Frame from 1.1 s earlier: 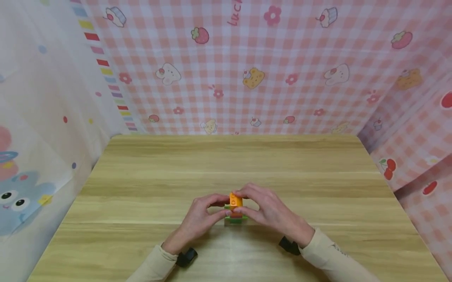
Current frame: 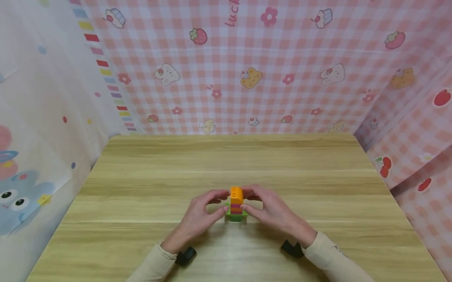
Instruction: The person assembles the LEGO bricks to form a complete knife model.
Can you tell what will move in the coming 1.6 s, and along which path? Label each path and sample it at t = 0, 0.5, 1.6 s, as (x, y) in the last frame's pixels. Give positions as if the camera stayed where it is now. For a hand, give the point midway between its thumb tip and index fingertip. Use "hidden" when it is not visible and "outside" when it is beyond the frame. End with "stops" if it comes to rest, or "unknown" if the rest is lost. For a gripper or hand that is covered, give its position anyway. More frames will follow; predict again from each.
multicolored LEGO knife model: (236, 206) (237, 197) (235, 187)
left hand: (228, 198) (220, 195) (219, 194)
right hand: (237, 196) (239, 183) (237, 171)

